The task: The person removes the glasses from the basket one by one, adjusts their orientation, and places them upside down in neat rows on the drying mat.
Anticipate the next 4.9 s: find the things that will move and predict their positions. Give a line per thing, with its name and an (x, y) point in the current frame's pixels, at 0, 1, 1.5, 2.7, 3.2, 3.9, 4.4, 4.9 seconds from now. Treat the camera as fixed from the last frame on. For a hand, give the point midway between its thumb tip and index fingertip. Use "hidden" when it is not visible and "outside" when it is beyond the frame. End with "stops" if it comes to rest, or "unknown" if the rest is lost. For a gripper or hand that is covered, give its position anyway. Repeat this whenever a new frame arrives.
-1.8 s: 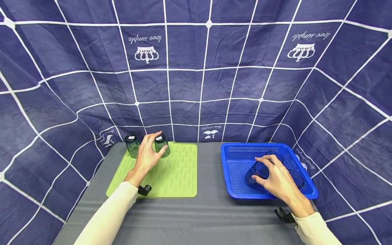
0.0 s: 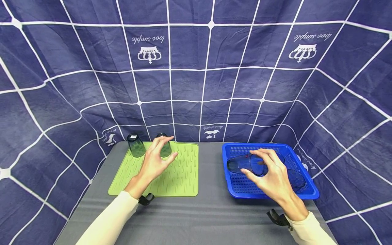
dark blue translucent drinking glass: (246, 165) (234, 164) (227, 165) (216, 166) (213, 166) (210, 167) stops
left hand: (172, 147) (179, 152) (185, 156) (199, 165) (202, 167) (205, 169) stops
right hand: (246, 164) (236, 163) (231, 164) (225, 164) (222, 165) (220, 165) stops

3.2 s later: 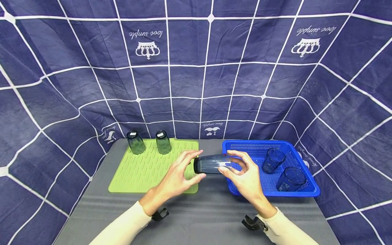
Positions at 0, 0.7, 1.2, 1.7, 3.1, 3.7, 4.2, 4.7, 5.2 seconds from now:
dark blue translucent drinking glass: (213, 164) (210, 165) (209, 166) (209, 167) (203, 165) (201, 166) (199, 166) (197, 164) (194, 159)
left hand: (202, 165) (204, 168) (204, 168) (205, 169) (194, 165) (193, 162) (194, 160) (192, 157) (189, 153)
right hand: (222, 163) (220, 163) (219, 165) (219, 164) (215, 166) (210, 169) (208, 170) (209, 170) (212, 170)

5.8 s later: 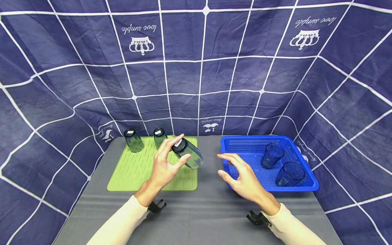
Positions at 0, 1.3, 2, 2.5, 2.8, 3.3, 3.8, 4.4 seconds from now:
dark blue translucent drinking glass: (187, 153) (182, 145) (181, 141) stops
left hand: (183, 147) (177, 138) (178, 133) stops
right hand: (216, 166) (230, 162) (237, 159) (243, 156) (246, 155) (251, 153) (255, 152) (262, 150)

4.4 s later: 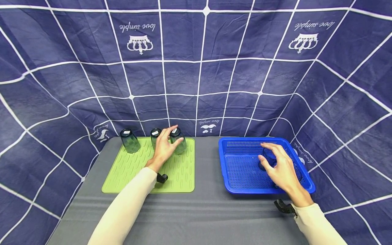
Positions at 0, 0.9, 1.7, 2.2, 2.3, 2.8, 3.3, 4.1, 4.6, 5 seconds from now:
right hand: (260, 152) (270, 149) (272, 150) (271, 151) (271, 151) (270, 151) (270, 152) (268, 152) (268, 149) (266, 148)

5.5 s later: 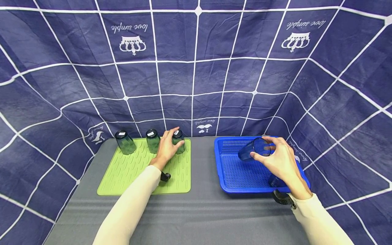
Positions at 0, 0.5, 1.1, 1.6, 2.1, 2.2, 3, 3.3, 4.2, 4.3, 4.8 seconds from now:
dark blue translucent drinking glass: (254, 149) (247, 149) (240, 150) (234, 150) (227, 150) (225, 150) (212, 151) (208, 153) (198, 157) (197, 157) (191, 157)
left hand: (178, 135) (178, 132) (180, 130) (180, 129) (181, 132) (181, 133) (177, 142) (178, 147) (181, 155) stops
right hand: (256, 146) (251, 145) (245, 147) (240, 147) (235, 148) (233, 148) (223, 150) (219, 152) (211, 156) (210, 157) (204, 157)

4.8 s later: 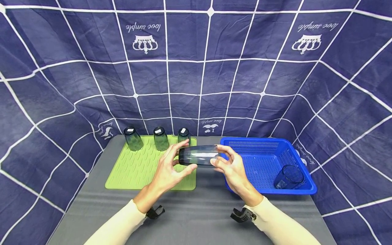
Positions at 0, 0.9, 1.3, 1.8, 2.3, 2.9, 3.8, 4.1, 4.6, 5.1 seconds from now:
dark blue translucent drinking glass: (198, 155) (195, 156) (193, 156) (192, 156) (191, 155) (189, 155) (185, 154) (183, 155) (179, 154) (174, 153)
left hand: (190, 155) (190, 156) (188, 157) (184, 156) (180, 154) (181, 152) (176, 152) (174, 152) (170, 151) (165, 150)
right hand: (212, 156) (208, 156) (206, 157) (205, 157) (203, 159) (203, 158) (206, 156) (211, 155) (220, 154) (230, 154)

